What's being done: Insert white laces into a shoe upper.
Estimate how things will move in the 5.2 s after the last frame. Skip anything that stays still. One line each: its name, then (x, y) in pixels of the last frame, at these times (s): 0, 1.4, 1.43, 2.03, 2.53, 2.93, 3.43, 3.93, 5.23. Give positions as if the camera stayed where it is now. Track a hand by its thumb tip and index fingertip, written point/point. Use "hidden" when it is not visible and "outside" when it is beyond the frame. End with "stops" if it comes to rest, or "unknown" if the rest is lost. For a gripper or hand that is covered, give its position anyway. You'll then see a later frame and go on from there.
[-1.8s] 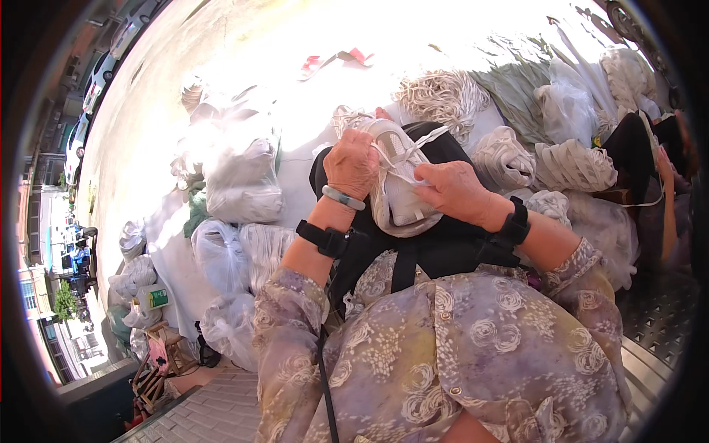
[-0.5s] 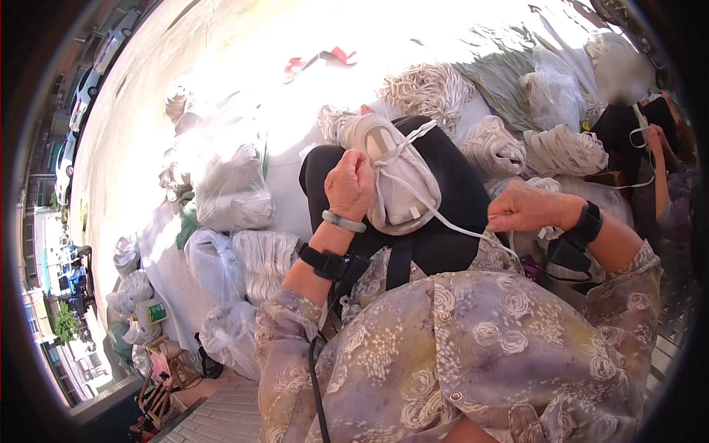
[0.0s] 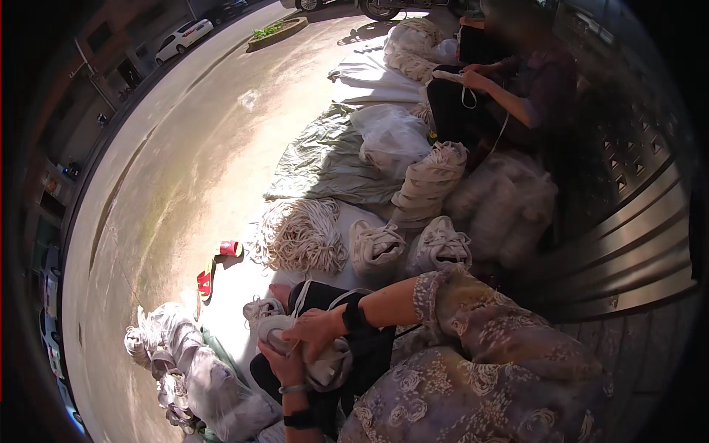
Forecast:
white shoe upper: (308, 352) (305, 346) (304, 345) (309, 349) (308, 349) (303, 349) (295, 345) (292, 347) (299, 353)
white shoelace: (310, 310) (312, 303) (311, 301) (307, 308) (306, 311) (308, 308) (308, 311) (300, 315) (296, 336)
left hand: (299, 339)/(257, 338) (309, 339)/(267, 333) (309, 339)/(268, 332) (307, 338)/(292, 345) (316, 338)/(303, 346) (311, 371)/(304, 377) (323, 372)/(319, 374) (314, 373)/(315, 375) (300, 371)/(297, 373)
right hand: (316, 362)/(285, 338) (321, 340)/(316, 335) (321, 339)/(316, 335) (314, 337)/(311, 333) (312, 335)/(308, 332) (307, 339)/(305, 335) (309, 344)/(310, 335) (307, 343)/(308, 337) (314, 344)/(317, 336)

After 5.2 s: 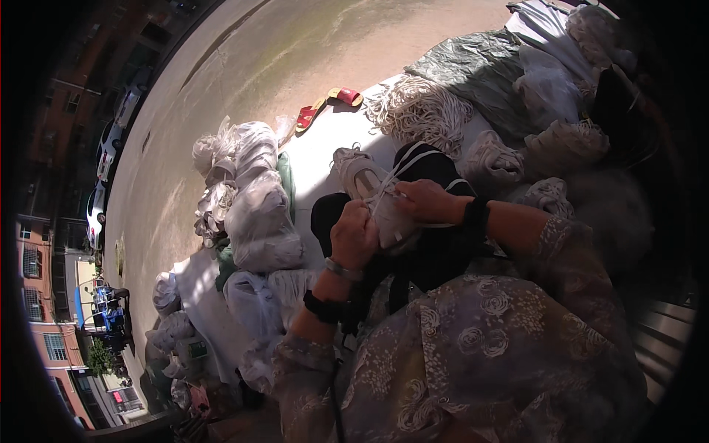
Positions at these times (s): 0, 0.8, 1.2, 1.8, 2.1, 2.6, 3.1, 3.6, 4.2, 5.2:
white shoelace: (388, 186) (385, 196) (376, 204) (366, 192) (365, 195) (367, 192) (367, 192) (366, 192) (364, 142) (382, 203)
left hand: (370, 220)/(367, 221) (334, 290)/(335, 301) (278, 342)/(284, 350) (350, 182)/(341, 172) (363, 186)/(344, 169) (369, 188)/(347, 170) (369, 192)/(347, 173) (357, 191)/(340, 165) (398, 148)/(395, 110) (436, 225)/(429, 244)
right hand: (398, 203)/(404, 200) (404, 210)/(403, 192) (397, 213)/(397, 195) (363, 174)/(362, 187) (361, 175)/(357, 194) (366, 179)/(357, 194) (365, 185)/(354, 197) (361, 143)/(354, 159) outside/(312, 32) (376, 174)/(383, 170)

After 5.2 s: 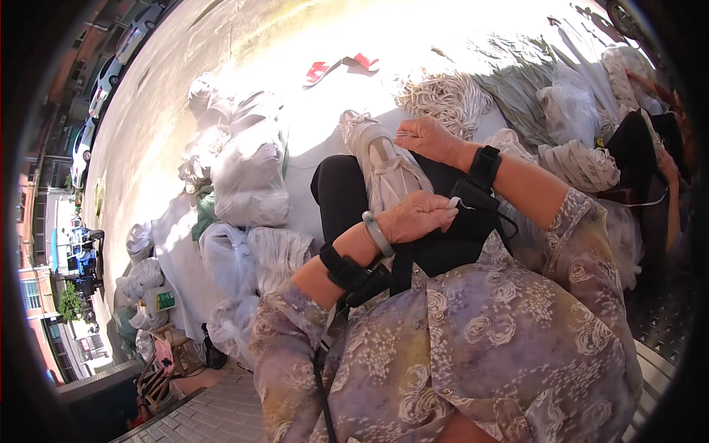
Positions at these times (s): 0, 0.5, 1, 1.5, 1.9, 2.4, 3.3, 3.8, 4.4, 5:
white shoelace: (403, 175) (391, 174) (396, 181) (406, 178) (409, 185) (390, 180) (387, 176) (401, 183) (389, 179) (397, 165)
left hand: (457, 212)/(443, 229) (458, 205)/(443, 223) (469, 231)/(448, 232) (478, 238)/(481, 228) (386, 243)/(383, 230) (304, 239)/(297, 242) (265, 247)/(262, 243) (169, 283)/(169, 279) (275, 242)/(275, 264) (402, 189)/(401, 175)
right hand: (397, 143)/(403, 140) (376, 151)/(389, 140) (387, 147)/(395, 142) (404, 198)/(387, 177) (476, 174)/(483, 171) (478, 161)/(478, 156) (577, 114)/(575, 109) unknown

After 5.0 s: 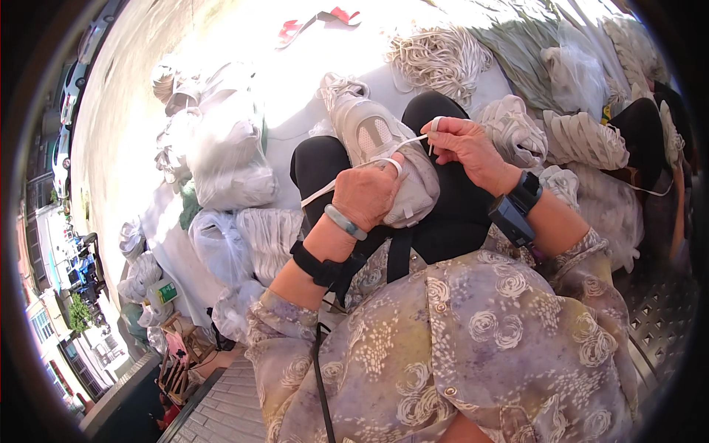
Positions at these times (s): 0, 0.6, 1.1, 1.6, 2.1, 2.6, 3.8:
white shoelace: (394, 151) (393, 148) (392, 146) (373, 166) (367, 175) (369, 170) (367, 159)
left hand: (401, 179)/(399, 161) (399, 170)/(396, 154) (398, 169)/(395, 153) (322, 140)/(357, 128) (326, 160)/(354, 150) (361, 174)/(364, 177) (356, 160)/(357, 167)
right hand: (431, 133)/(424, 134) (411, 137)/(412, 134) (404, 144)/(404, 136) (388, 162)/(384, 163) (377, 175)/(387, 192) (389, 166)/(393, 176) (405, 169)/(387, 170)

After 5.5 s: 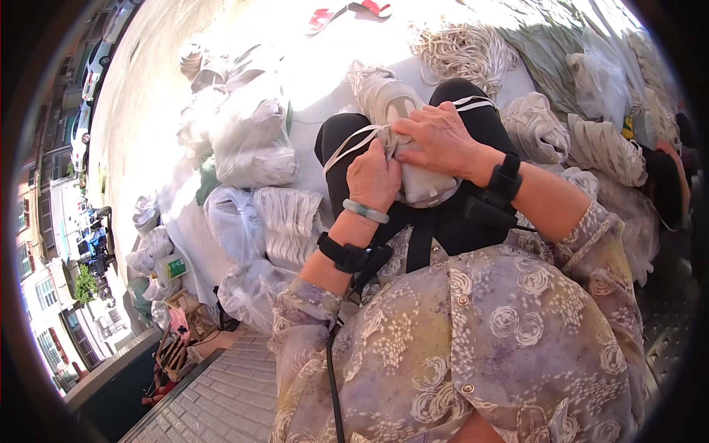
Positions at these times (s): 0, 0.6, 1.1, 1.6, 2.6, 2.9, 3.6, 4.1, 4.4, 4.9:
white shoelace: (382, 133) (380, 130) (383, 133) (388, 131) (439, 132) (428, 137) (424, 138) (416, 149) (422, 155) (417, 150)
left hand: (392, 160)/(382, 145) (391, 157)/(381, 151) (389, 152)/(386, 150) (392, 149)/(393, 145) (389, 155)/(386, 128) (391, 148)/(391, 127) (391, 139)/(391, 134) (363, 134)/(365, 130) (392, 154)/(386, 145) (391, 151)/(389, 143)
right hand: (405, 156)/(401, 134) (405, 155)/(400, 133) (407, 153)/(409, 148) (405, 147)/(406, 144) (603, 206)/(607, 207) (544, 199)/(549, 197) (463, 159)/(451, 138) (492, 184)/(486, 176) (561, 226)/(555, 214) (466, 183)/(475, 171)

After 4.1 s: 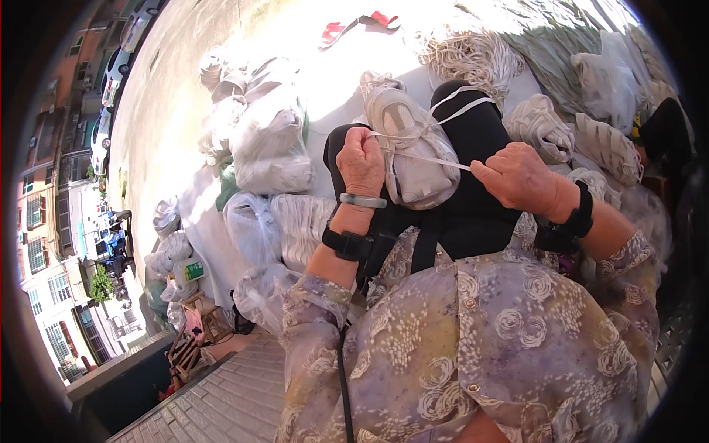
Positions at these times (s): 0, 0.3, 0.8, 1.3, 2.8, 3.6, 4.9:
white shoelace: (417, 150) (423, 155) (419, 151) (425, 143) (423, 143) (435, 135) (452, 127)
left hand: (369, 137)/(370, 134) (396, 156)/(391, 148) (395, 154)/(394, 146) (403, 145)/(400, 143) (395, 152)/(392, 149) (424, 146)/(392, 110) (433, 135)/(432, 133)
right hand: (490, 180)/(483, 172) (563, 221)/(555, 208) (465, 180)/(475, 169) (458, 178)/(467, 176) (450, 156)/(451, 147) (440, 159)/(431, 122) (445, 140)/(441, 138)

